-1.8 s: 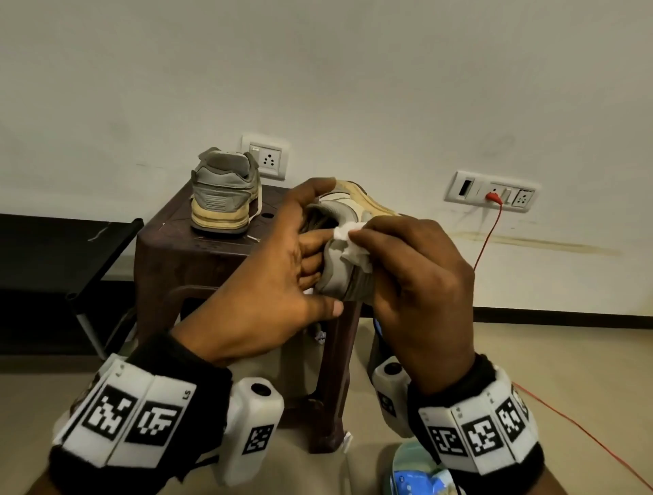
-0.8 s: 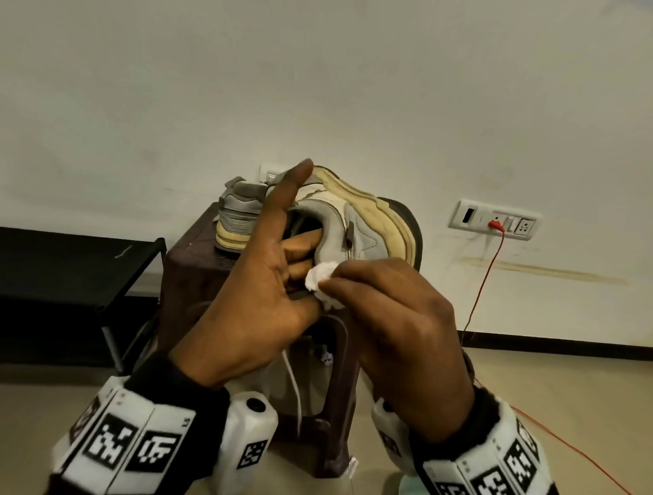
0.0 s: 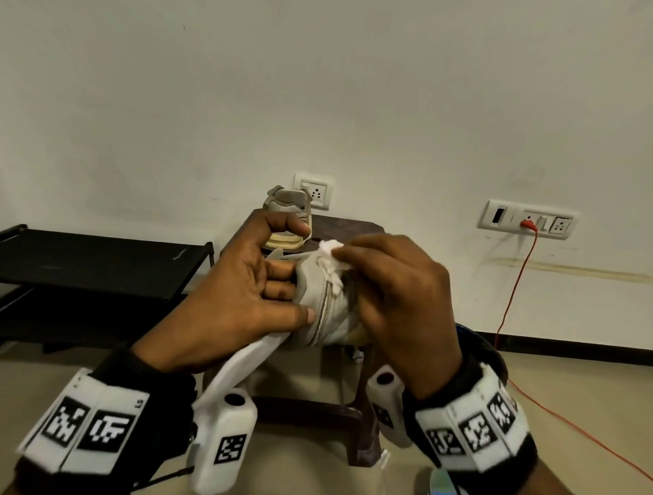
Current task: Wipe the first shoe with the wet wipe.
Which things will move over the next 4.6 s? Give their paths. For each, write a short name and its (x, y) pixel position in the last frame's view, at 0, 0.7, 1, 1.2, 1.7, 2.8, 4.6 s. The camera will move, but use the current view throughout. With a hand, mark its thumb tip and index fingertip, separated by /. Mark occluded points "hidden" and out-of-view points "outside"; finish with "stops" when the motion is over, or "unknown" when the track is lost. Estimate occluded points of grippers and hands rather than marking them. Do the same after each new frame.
grey and cream sneaker: (326, 301) (321, 307) (331, 277) (346, 269) (366, 216) (376, 264) hidden
white wet wipe: (330, 261) (336, 286) (339, 290) (366, 245) (393, 213) (420, 203) (365, 278)
left hand: (315, 322)/(312, 237) (311, 327)/(301, 264) (314, 300)/(293, 239) (325, 285)/(306, 226) (347, 231)/(328, 174) (379, 223)/(350, 187) unknown
right hand: (347, 269)/(336, 253) (351, 288)/(345, 276) (360, 296)/(350, 277) (386, 246)/(378, 229) (416, 214)/(405, 200) (441, 207)/(431, 195) (374, 291)/(369, 277)

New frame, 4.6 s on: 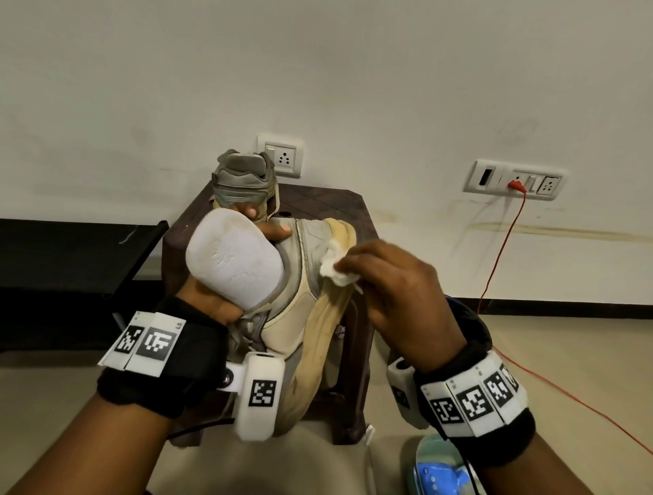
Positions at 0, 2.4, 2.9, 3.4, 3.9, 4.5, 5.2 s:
grey and cream sneaker: hidden hidden (311, 298) (300, 290) (306, 296) (310, 304) (316, 279)
white wet wipe: (336, 264) (323, 252) (319, 245) (304, 265) (293, 260) (320, 252) (327, 268)
right hand: (347, 279)/(341, 263) (328, 260)/(327, 250) (325, 254)/(323, 244) (310, 278)/(307, 265) (304, 285)/(295, 270) (330, 276)/(322, 260) (337, 277)/(329, 264)

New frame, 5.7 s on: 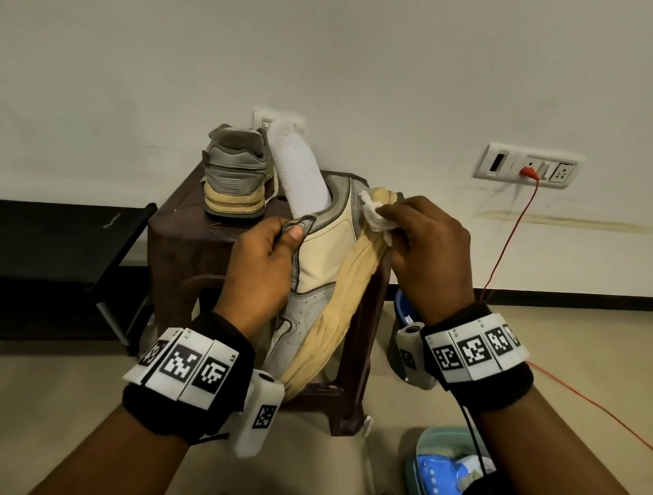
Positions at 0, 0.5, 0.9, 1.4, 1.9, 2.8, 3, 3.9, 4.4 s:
grey and cream sneaker: (321, 274) (312, 259) (315, 267) (317, 257) (341, 237) (352, 231) (348, 236) (347, 261) (334, 254)
white wet wipe: (374, 214) (340, 263) (339, 247) (321, 289) (350, 245) (352, 251) (335, 293) (338, 250) (361, 237)
left hand: (296, 223)/(311, 225) (282, 205)/(293, 207) (290, 215)/(286, 225) (282, 207)/(283, 215) (299, 190)/(306, 195) (335, 227)/(323, 203) (332, 221)/(325, 197) (333, 222)/(341, 200) (314, 220)/(319, 195)
right hand: (384, 235)/(379, 216) (337, 281)/(339, 268) (355, 250)/(347, 236) (346, 306)/(326, 292) (366, 262)/(356, 248) (367, 269)/(356, 253) (363, 303)/(345, 289) (359, 259)/(346, 244) (372, 247)/(361, 236)

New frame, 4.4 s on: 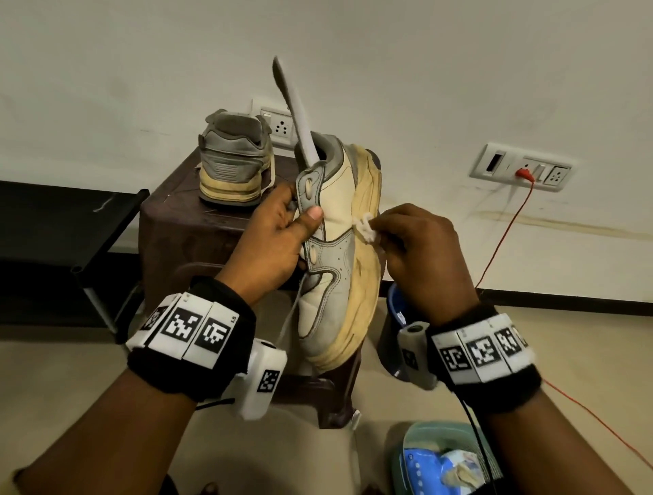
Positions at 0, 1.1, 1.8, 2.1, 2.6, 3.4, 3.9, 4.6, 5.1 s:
grey and cream sneaker: (337, 245) (327, 215) (341, 205) (340, 204) (332, 208) (340, 226) (319, 242) (312, 240) (304, 251)
white wet wipe: (365, 229) (348, 265) (364, 217) (362, 218) (353, 258) (409, 260) (413, 276) (385, 288) (393, 261)
left hand: (318, 209)/(324, 184) (300, 179)/(302, 156) (328, 189)/(309, 192) (345, 219)/(344, 227) (338, 214)/(328, 222) (372, 206)/(345, 226) (371, 192)/(340, 229) (371, 201)/(351, 233) (379, 230)/(353, 258)
right hand: (376, 239)/(365, 227) (371, 271)/(355, 256) (384, 227)/(377, 211) (382, 225)/(374, 211) (384, 264)/(369, 248) (434, 270)/(423, 249) (434, 308)/(425, 279) (409, 316)/(403, 295) (410, 304)/(404, 279)

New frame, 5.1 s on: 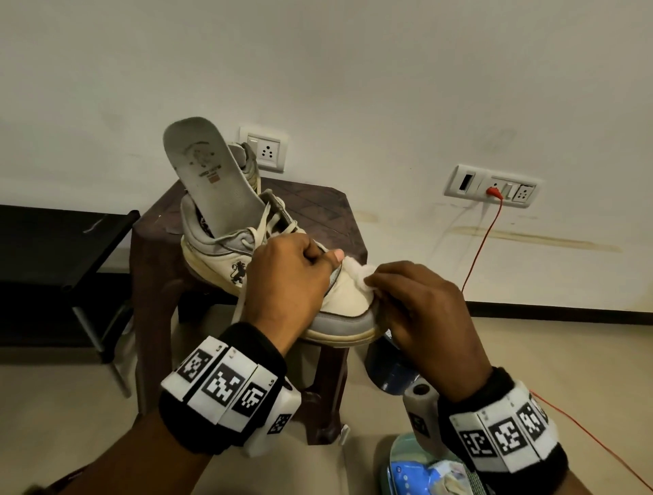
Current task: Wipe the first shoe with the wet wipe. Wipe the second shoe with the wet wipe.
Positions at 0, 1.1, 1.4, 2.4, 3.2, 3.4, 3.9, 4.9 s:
grey and cream sneaker: (278, 265) (267, 270) (264, 268) (271, 267) (276, 233) (281, 212) (290, 231) (290, 269)
white wet wipe: (358, 272) (344, 271) (337, 274) (369, 263) hidden hidden hidden hidden
left hand: (344, 244)/(322, 269) (345, 259)/(328, 283) (333, 263)/(334, 283) (331, 250)/(324, 277) (338, 215)/(340, 234) (349, 198)/(350, 216) (263, 274)/(258, 308) (264, 287)/(259, 282)
right hand: (375, 310)/(368, 287) (352, 289)/(345, 272) (339, 302)/(326, 291) (379, 281)/(375, 265) (347, 266)/(344, 241) (351, 244)/(344, 232) (348, 234)/(343, 227) (346, 227)/(341, 215)

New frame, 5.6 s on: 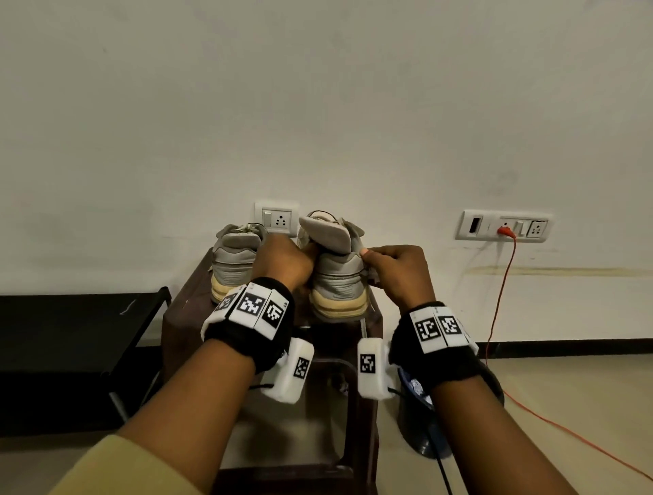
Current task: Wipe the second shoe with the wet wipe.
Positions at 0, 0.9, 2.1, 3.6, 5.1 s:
grey and cream sneaker: (337, 270) (322, 280) stops
grey and cream sneaker: (235, 260) (241, 258) (220, 280) (242, 370) (231, 401)
white wet wipe: hidden (369, 285) (305, 310) (302, 320) (284, 357)
left hand: (325, 232)/(312, 260) (271, 277)/(272, 264) (209, 293)/(196, 278) (210, 384)/(204, 367) (202, 413)/(194, 386)
right hand: (360, 249)/(356, 259) (357, 286)/(362, 267) (298, 303)/(300, 292) (313, 339)/(307, 324) (287, 370)/(276, 354)

